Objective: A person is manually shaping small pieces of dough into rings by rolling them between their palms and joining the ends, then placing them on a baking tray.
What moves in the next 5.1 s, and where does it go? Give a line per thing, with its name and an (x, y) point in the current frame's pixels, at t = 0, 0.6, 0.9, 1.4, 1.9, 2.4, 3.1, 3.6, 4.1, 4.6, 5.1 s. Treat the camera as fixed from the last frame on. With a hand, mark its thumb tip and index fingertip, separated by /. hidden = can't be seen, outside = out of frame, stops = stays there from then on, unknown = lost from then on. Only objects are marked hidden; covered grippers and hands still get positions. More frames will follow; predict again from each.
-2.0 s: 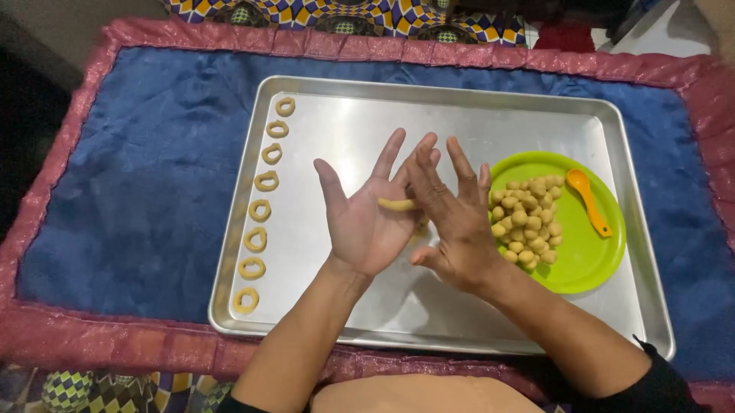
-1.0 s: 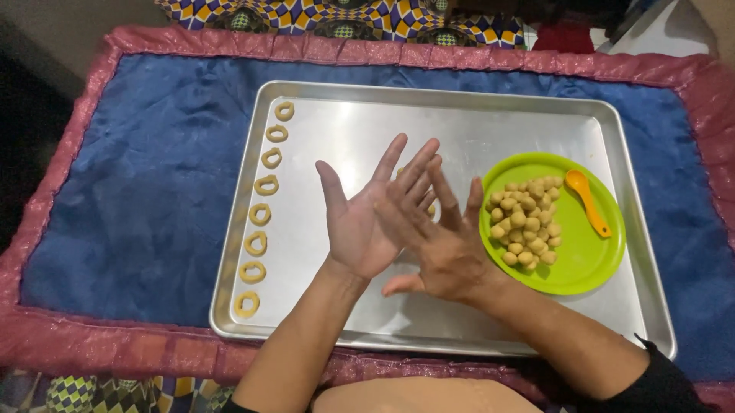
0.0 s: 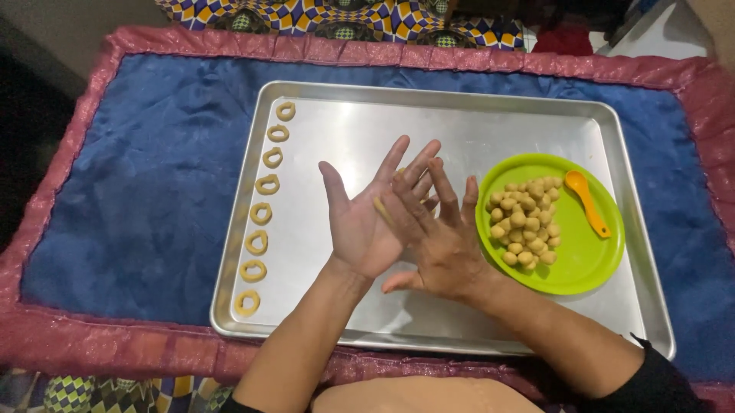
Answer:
small yellow dough piece: (387, 215) (390, 211) (385, 215) (384, 220) (395, 217) (398, 203) (403, 185) (429, 196) (431, 201) (384, 162) (314, 109)
left hand: (313, 165)/(408, 135) (312, 166)/(405, 134) (312, 167)/(410, 135) (314, 166)/(414, 136) (317, 168)/(416, 139) (380, 171)/(435, 161) (384, 162)/(385, 164) (417, 186)/(415, 181) (427, 197)/(431, 190) (379, 168)/(375, 143) (304, 110)/(302, 94)
right hand: (378, 297)/(381, 194) (382, 286)/(383, 185) (380, 297)/(377, 194) (386, 317)/(370, 213) (402, 277)/(408, 167) (416, 207)/(420, 198) (421, 206)/(429, 189) (449, 182)/(443, 173) (437, 194)/(436, 187) (385, 153)/(387, 145) (317, 102)/(321, 100)

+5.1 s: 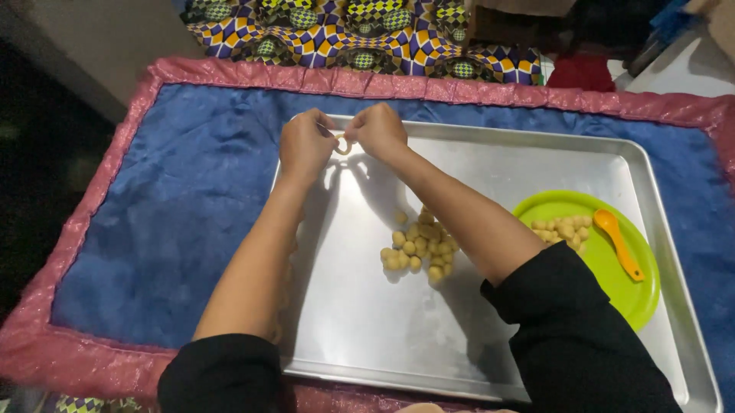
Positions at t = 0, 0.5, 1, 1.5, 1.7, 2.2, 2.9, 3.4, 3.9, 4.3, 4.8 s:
small yellow dough piece: hidden hidden hidden hidden hidden (436, 211) (425, 236) (415, 259) (422, 247) hidden hidden
left hand: (332, 144)/(331, 128) (328, 139)/(329, 129) (305, 122)/(311, 113) (371, 143)/(365, 128) (408, 178)/(401, 162) (403, 202)/(412, 187) (347, 208)/(422, 165) (349, 206)/(430, 164) (351, 207)/(435, 166) stops
right hand: (344, 135)/(348, 134) (348, 137)/(346, 135) (378, 132)/(372, 137) (430, 239)/(421, 236) (431, 235)/(426, 226) (437, 213)/(436, 201) (406, 387)/(394, 281) (409, 361)/(401, 266) (409, 339)/(416, 234) (409, 351)/(403, 256) (411, 346)/(410, 252)

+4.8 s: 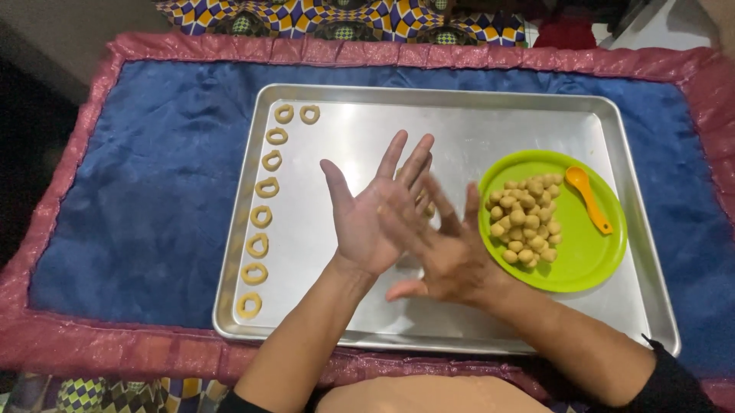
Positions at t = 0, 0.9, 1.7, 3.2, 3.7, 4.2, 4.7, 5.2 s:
small yellow dough piece: hidden (389, 215) (402, 210) (408, 203) (414, 193) (412, 185) (432, 195) (425, 191)
left hand: (318, 166)/(403, 128) (319, 165)/(406, 129) (317, 163)/(410, 129) (347, 167)/(440, 140) (416, 168)/(426, 170) (401, 161)/(406, 158) (429, 194)/(426, 184) (421, 192)/(425, 183)
right hand: (385, 303)/(379, 211) (383, 306)/(379, 208) (408, 266)/(419, 167) (401, 229)/(406, 189) (454, 179)/(443, 155) (431, 195)/(436, 178) (438, 188)/(443, 169) (421, 187)/(423, 175)

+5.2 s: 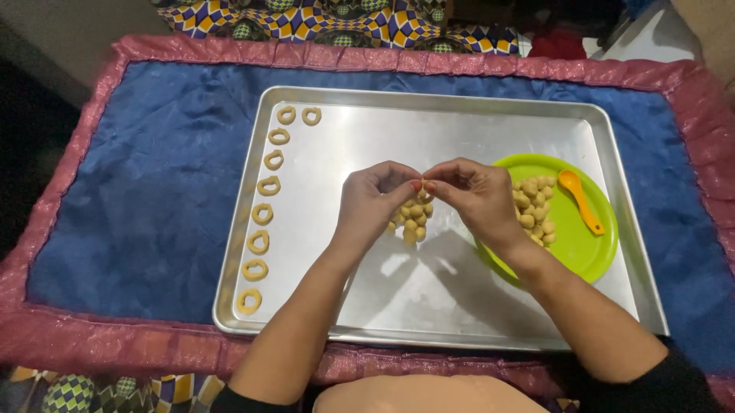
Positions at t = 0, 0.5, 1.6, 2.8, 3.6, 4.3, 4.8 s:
small yellow dough piece: (424, 190) (312, 138) (304, 137) stops
left hand: (420, 191)/(424, 183) (304, 136)/(298, 123) (287, 127)/(290, 119) (298, 134)/(296, 130) (293, 130)/(294, 127) (292, 132)/(296, 132) (293, 142)/(291, 139)
right hand: (420, 187)/(421, 175) (313, 131)/(314, 120) (313, 130)/(306, 127) (333, 125)/(324, 120) (330, 119)/(308, 114) (331, 133)/(311, 136) (322, 135)/(311, 128)

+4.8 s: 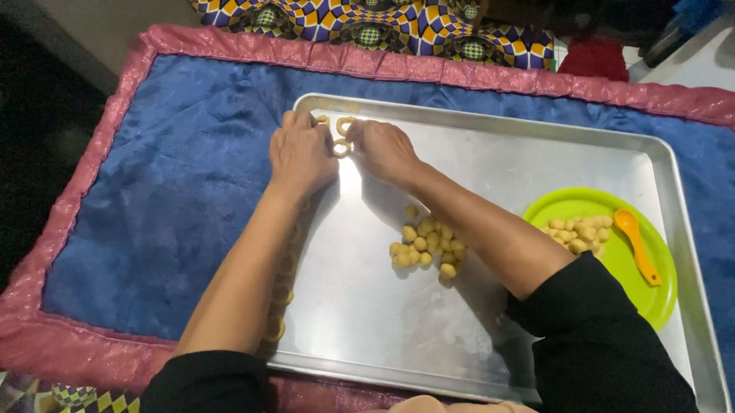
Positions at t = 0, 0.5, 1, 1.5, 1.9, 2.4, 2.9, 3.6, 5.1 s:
small yellow dough piece: (341, 148) (348, 152) (357, 159) stops
small yellow dough piece: (411, 211) (413, 211) (415, 211) (474, 252) (435, 279) (440, 277) (444, 276) hidden (451, 272)
left hand: (329, 155)/(327, 152) (344, 147)/(340, 132) (383, 157)/(413, 134) (406, 224)/(489, 172) (384, 225)/(468, 173) (389, 233)/(478, 184) (394, 222)/(482, 188) (392, 215)/(479, 187) (401, 215)/(491, 189)
right hand: (362, 153)/(350, 144) (416, 216)/(415, 216) (426, 206)/(425, 194) (463, 341)/(480, 233) (433, 385)/(429, 288) (441, 401)/(431, 294) (443, 373)/(450, 276) (436, 369)/(439, 274) (438, 358)/(451, 256)

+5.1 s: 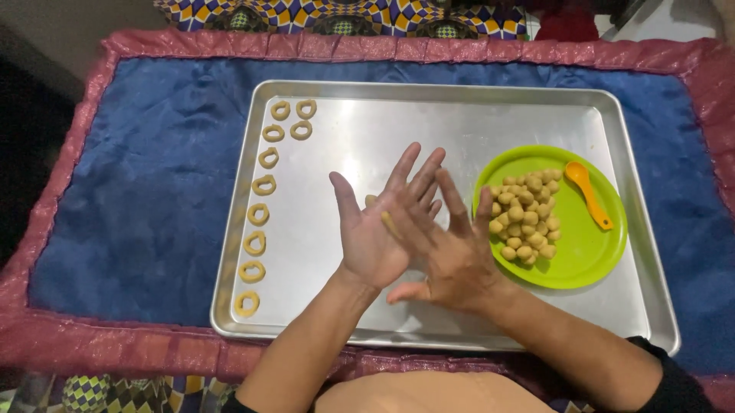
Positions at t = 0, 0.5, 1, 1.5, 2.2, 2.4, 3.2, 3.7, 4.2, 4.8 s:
small yellow dough piece: (393, 227) (401, 234) (382, 245) (402, 233) (405, 235) (406, 226) (411, 193) (435, 204) (427, 205) (298, 155)
left hand: (332, 173)/(419, 144) (334, 174)/(424, 147) (330, 175)/(419, 145) (331, 175)/(425, 147) (333, 176)/(430, 147) (363, 186)/(447, 165) (392, 171)/(401, 171) (432, 198)/(424, 191) (433, 198)/(430, 191) (287, 152)/(282, 138)
right hand: (384, 304)/(387, 210) (400, 283)/(404, 190) (378, 331)/(370, 244) (405, 293)/(406, 194) (429, 276)/(421, 186) (409, 242)/(407, 223) (430, 211)/(437, 199) (448, 195)/(446, 178) (422, 205)/(427, 189) (299, 146)/(302, 141)

